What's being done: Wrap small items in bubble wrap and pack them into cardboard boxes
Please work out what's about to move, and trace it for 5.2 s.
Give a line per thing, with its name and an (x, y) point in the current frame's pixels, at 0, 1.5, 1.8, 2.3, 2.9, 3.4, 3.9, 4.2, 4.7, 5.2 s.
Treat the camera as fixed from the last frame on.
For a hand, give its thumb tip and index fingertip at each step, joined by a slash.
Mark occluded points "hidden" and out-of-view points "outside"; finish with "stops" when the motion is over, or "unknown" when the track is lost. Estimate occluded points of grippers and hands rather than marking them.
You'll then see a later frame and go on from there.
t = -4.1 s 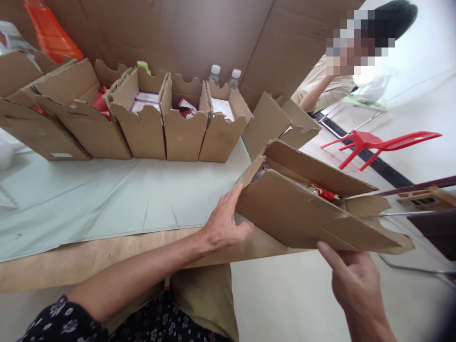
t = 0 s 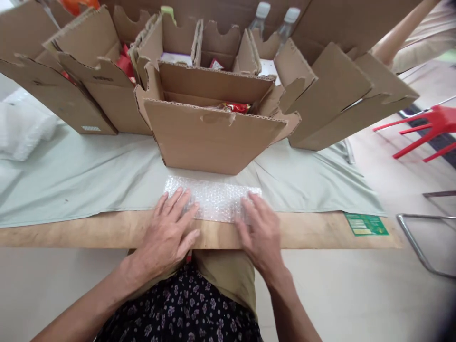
short bubble wrap strip: (212, 199) (215, 210) (218, 228) (193, 224) (186, 217) (186, 212) (184, 212) (186, 210) (184, 209) (182, 226)
left hand: (192, 227)/(197, 206) (177, 221)/(186, 213) (172, 211)/(189, 207) (154, 230)/(182, 209) (167, 237)/(171, 217) (168, 241)/(171, 221) (168, 225)/(173, 212) (173, 239)/(177, 221) (171, 215)/(171, 200) (177, 229)/(165, 200)
right hand: (238, 217)/(239, 201) (262, 234)/(253, 234) (257, 261)/(254, 260) (192, 283)/(180, 284) (203, 238)/(201, 218) (194, 249)/(187, 242) (205, 238)/(200, 231) (200, 229)/(194, 224) (199, 224)/(193, 213) (197, 241)/(191, 231)

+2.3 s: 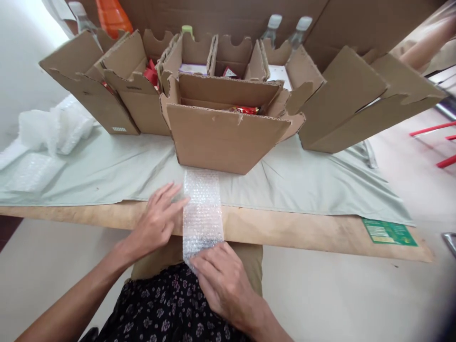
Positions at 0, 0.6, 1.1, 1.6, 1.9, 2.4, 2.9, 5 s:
short bubble wrap strip: (202, 214) (199, 206) (197, 203) (197, 202) (198, 201) (196, 200) (194, 214) hidden
left hand: (168, 217)/(193, 200) (179, 224)/(183, 206) (180, 228)/(183, 208) (180, 213)/(185, 202) (184, 225)/(188, 209) (183, 204)/(184, 192) (188, 216)/(178, 192) (178, 148)/(166, 116)
right hand: (199, 264)/(189, 264) (211, 227)/(210, 209) (202, 237)/(196, 229) (213, 227)/(209, 219) (208, 219)/(203, 214) (208, 215)/(203, 205) (205, 228)/(200, 220) (302, 136)/(305, 125)

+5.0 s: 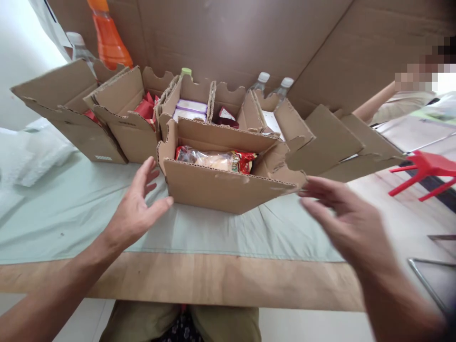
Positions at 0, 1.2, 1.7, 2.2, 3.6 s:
cardboard box with red snack packet: (219, 171) (366, 264) (359, 215) (339, 190) (321, 149)
left hand: (170, 193)/(158, 157) (260, 224)/(274, 191) (276, 251)/(289, 220) stops
right hand: (302, 194)/(302, 180) (338, 316)/(362, 300) (294, 280)/(336, 266) (286, 257)/(311, 234) (268, 197)/(275, 182)

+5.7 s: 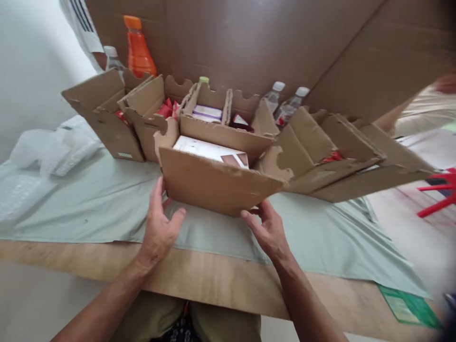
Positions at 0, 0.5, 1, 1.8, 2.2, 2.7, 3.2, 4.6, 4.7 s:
wide bubble wrap sheet: (20, 198) (20, 198) (11, 190) (205, 259) (207, 247) (207, 240) (208, 239) (195, 238) (196, 236)
long bubble wrap strip: (39, 150) (39, 150) (39, 150) (39, 150) (39, 150) (39, 150) (26, 145) hidden hidden
left hand: (184, 207)/(164, 176) (170, 209)/(159, 180) (13, 204)/(15, 197) (142, 241)/(166, 234) (165, 243)/(163, 218) (104, 203)/(104, 186) (39, 171)/(20, 142) (168, 244)/(176, 223) (171, 239)/(179, 216)

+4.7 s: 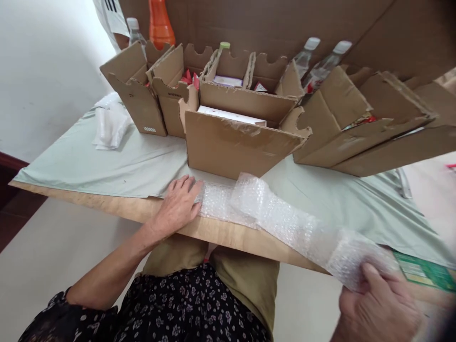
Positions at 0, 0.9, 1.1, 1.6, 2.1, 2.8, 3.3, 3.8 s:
wide bubble wrap sheet: (216, 200) (100, 141) (109, 148) stops
long bubble wrap strip: hidden hidden (291, 224) (295, 229) (230, 204) (225, 203) (227, 205) (237, 228)
left hand: (194, 199)/(201, 182) (121, 167)/(102, 151) (190, 185)/(190, 179) (227, 201)/(227, 203) (171, 190)/(165, 172) (196, 206)/(197, 189) (193, 205)/(192, 188) (198, 221)/(202, 206)

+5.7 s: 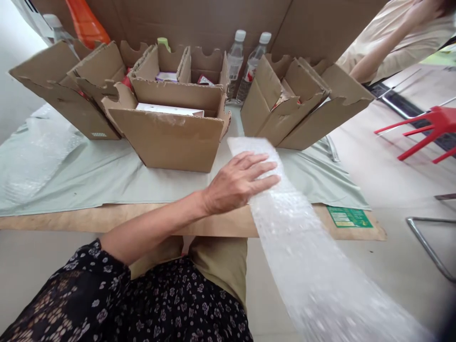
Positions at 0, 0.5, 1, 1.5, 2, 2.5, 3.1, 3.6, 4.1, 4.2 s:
long bubble wrap strip: (299, 247) (240, 221) (235, 192) (233, 195) (227, 195) (227, 200) (226, 207) (224, 212) (225, 208) (215, 217)
left hand: (253, 183)/(271, 181) (212, 260)/(242, 243) (219, 217)/(226, 203) (223, 231)/(229, 223) (216, 212)/(219, 212) (218, 221)/(223, 217) (216, 218)/(222, 210) (212, 219)/(216, 206) (211, 224)/(214, 210) (218, 229)/(222, 217)

